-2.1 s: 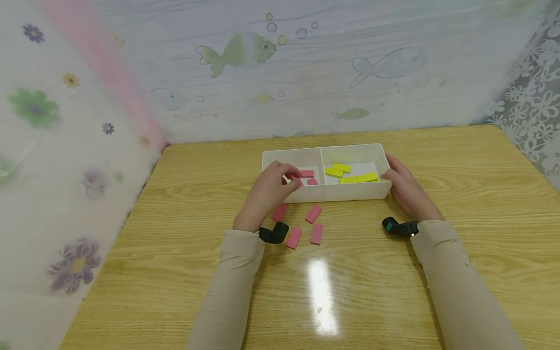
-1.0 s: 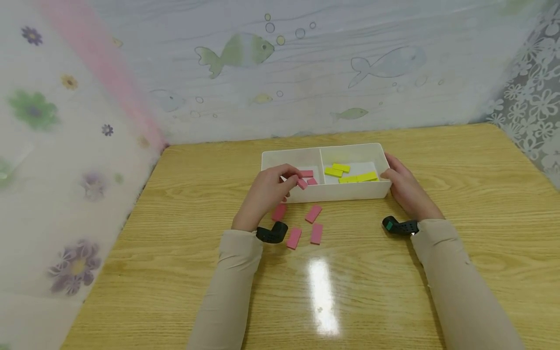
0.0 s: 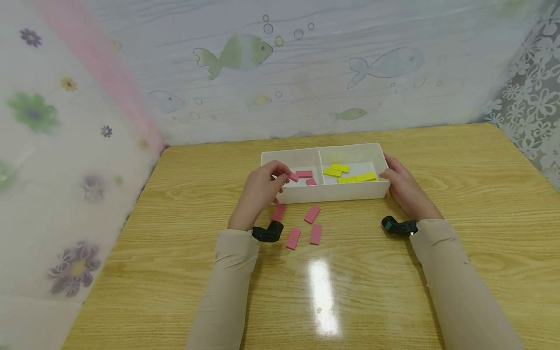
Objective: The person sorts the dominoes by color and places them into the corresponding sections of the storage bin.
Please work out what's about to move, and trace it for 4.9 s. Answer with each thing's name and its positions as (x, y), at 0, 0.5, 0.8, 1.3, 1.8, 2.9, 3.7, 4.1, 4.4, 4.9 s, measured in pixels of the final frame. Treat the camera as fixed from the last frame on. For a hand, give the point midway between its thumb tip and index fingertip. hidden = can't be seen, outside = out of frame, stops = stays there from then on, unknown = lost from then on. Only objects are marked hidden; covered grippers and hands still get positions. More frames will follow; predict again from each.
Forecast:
left hand: (287, 176) (286, 175) (287, 176) (287, 173) (287, 174) (285, 170) (282, 171) (286, 172) (287, 179) (296, 192)

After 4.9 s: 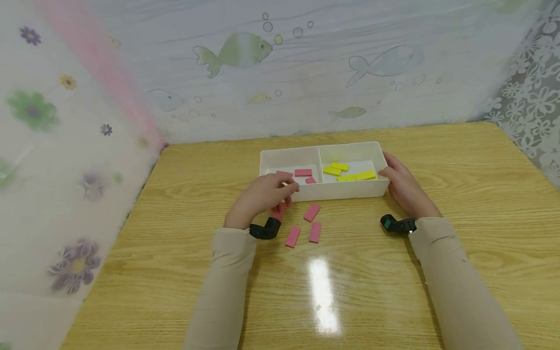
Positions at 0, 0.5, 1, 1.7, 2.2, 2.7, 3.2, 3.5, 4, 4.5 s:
left hand: (295, 191) (305, 200) (307, 206) (311, 213) (312, 217) (311, 216) (309, 219) stops

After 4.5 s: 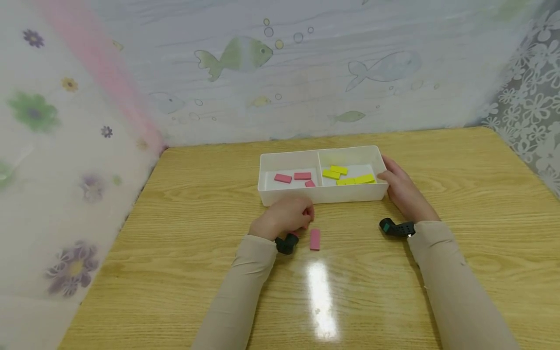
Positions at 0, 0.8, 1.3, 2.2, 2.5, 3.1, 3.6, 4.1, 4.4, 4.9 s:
left hand: (305, 219) (306, 223) (307, 222) (306, 221) (307, 221) (306, 221) (309, 220) (310, 213) (311, 207) (312, 202)

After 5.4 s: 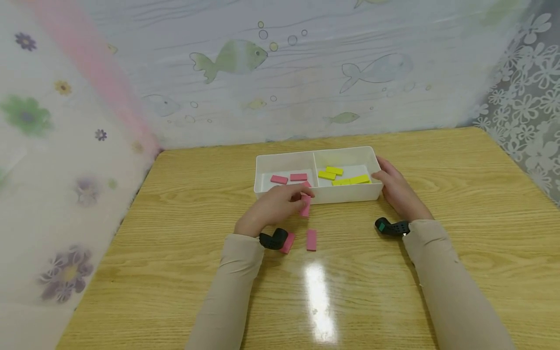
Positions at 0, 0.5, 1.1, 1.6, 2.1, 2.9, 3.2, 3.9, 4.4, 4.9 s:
pink domino: (305, 206) (301, 194) (301, 194) (302, 191) (298, 184) (288, 183) (285, 182) (276, 182) (277, 179) (283, 175)
left hand: (307, 200) (300, 187) (301, 190) (299, 186) (292, 180) (283, 180) (279, 180) (276, 174) stops

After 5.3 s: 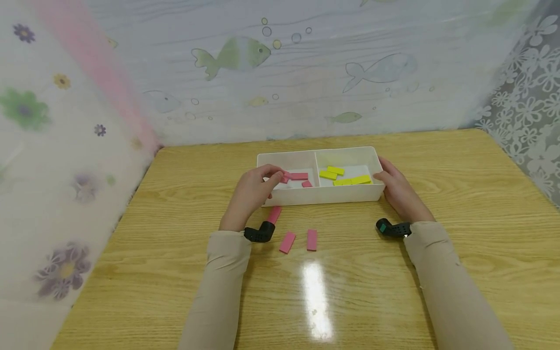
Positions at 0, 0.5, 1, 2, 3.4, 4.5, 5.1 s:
left hand: (282, 176) (282, 175) (282, 175) (289, 187) (312, 218) (320, 226) (319, 231)

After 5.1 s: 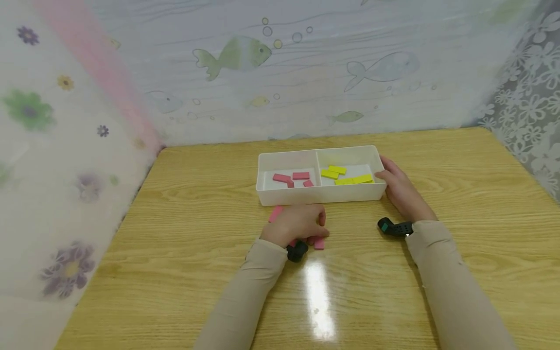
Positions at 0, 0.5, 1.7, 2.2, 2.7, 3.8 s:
pink domino: (318, 242) (318, 241) (314, 241) (314, 240) (314, 238) (316, 225)

